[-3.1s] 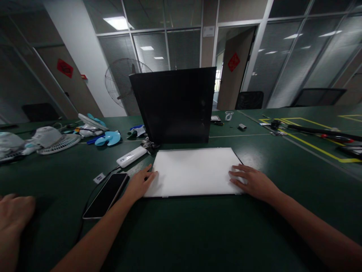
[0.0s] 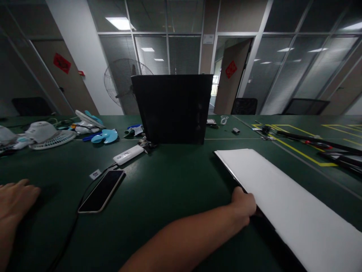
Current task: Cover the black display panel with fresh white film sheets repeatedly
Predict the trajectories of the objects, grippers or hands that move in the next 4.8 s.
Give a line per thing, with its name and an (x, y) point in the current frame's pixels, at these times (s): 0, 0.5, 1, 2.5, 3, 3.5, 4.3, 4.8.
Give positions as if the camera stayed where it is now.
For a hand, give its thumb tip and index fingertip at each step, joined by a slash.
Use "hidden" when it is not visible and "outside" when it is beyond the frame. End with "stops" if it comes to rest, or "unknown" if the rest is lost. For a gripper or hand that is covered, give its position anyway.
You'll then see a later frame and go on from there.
black display panel: (274, 204) (277, 206) (278, 208) (205, 196) (200, 180) (195, 176) (188, 171) (188, 171)
translucent white film sheet: (280, 196) (287, 182) (293, 188) (296, 174) (296, 174) (294, 171) (199, 169) (189, 170)
left hand: (255, 199)/(254, 193) (274, 192)/(264, 186) (266, 187)/(261, 186) (179, 190)/(180, 189) (204, 213)/(207, 203) (179, 202)/(179, 180) (147, 164)/(153, 162) (152, 172)/(150, 163)

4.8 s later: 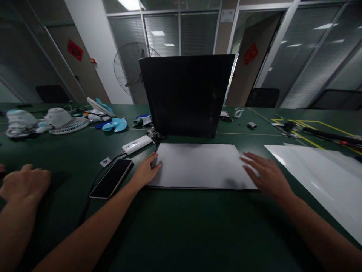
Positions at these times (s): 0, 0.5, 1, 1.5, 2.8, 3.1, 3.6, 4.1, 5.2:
translucent white film sheet: (328, 180) (331, 178) (333, 177) (284, 162) (218, 168) (212, 167) (206, 169) (205, 172) (205, 172)
translucent white film sheet: hidden hidden hidden hidden (337, 184) (337, 184) (337, 184) (343, 180) (339, 179)
left hand: (159, 164)/(157, 154) (159, 165)/(160, 160) (158, 165)/(159, 160) (159, 164)/(160, 160) (166, 170)/(166, 162) (166, 169)/(165, 161) (161, 167)/(160, 159) stops

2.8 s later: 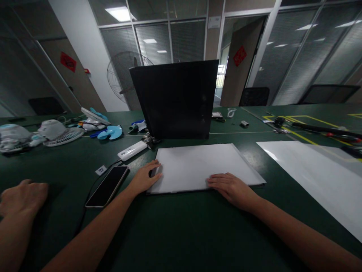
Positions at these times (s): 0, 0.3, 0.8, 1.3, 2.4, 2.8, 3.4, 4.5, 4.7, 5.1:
translucent white film sheet: (203, 167) (198, 167) (192, 169) (189, 172) (189, 172) (189, 172) hidden hidden hidden hidden
translucent white film sheet: (320, 174) (320, 174) (320, 174) (326, 170) (320, 169) (262, 171) (203, 170) (189, 172) stops
left hand: (161, 174)/(161, 165) (161, 173)/(160, 165) (157, 171)/(156, 164) stops
right hand: (217, 189)/(207, 187) (232, 173)/(225, 166) (245, 164)/(245, 164) (277, 161)/(286, 165) (281, 163)/(284, 168) (241, 171)/(239, 171) (218, 196)/(208, 175) (253, 162)/(252, 156) (274, 161)/(288, 161) (274, 162)/(280, 164)

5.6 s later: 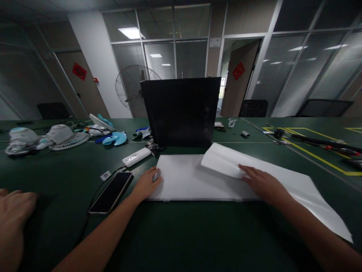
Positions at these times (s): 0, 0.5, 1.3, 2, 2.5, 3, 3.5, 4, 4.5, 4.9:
glossy white film sheet: (269, 180) (232, 180) (213, 179) (200, 177) stops
right hand: (246, 178)/(241, 167) (237, 183)/(237, 171) (249, 174)/(254, 172) (242, 176)/(242, 165) (242, 176)/(244, 173) (255, 175)/(245, 172) (253, 172)/(251, 165) (249, 175)/(247, 169) (250, 174)/(248, 173) (249, 174)/(247, 173)

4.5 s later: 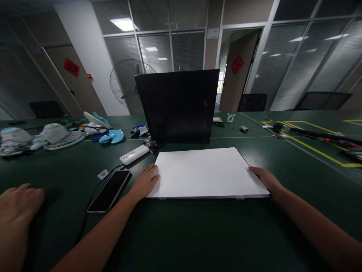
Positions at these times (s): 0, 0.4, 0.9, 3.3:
right hand: (249, 169)/(247, 168) (248, 169)/(246, 168) (249, 168)/(247, 169) (300, 232)/(285, 203)

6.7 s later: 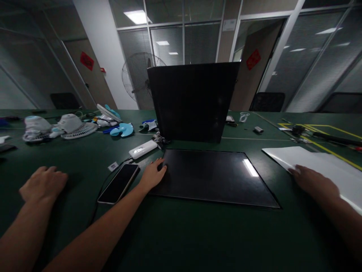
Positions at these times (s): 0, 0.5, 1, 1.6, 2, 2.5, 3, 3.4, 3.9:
translucent white film sheet: hidden hidden (335, 185) (335, 185) (335, 185) (331, 180) (328, 175) (240, 176) (216, 175)
glossy white film sheet: (322, 174) (324, 173) (274, 170) (215, 176) (207, 175) stops
right hand: (292, 168)/(296, 168) (297, 167)/(301, 162) (249, 167)/(246, 154) (192, 195)/(186, 184) (222, 177)/(218, 163) unknown

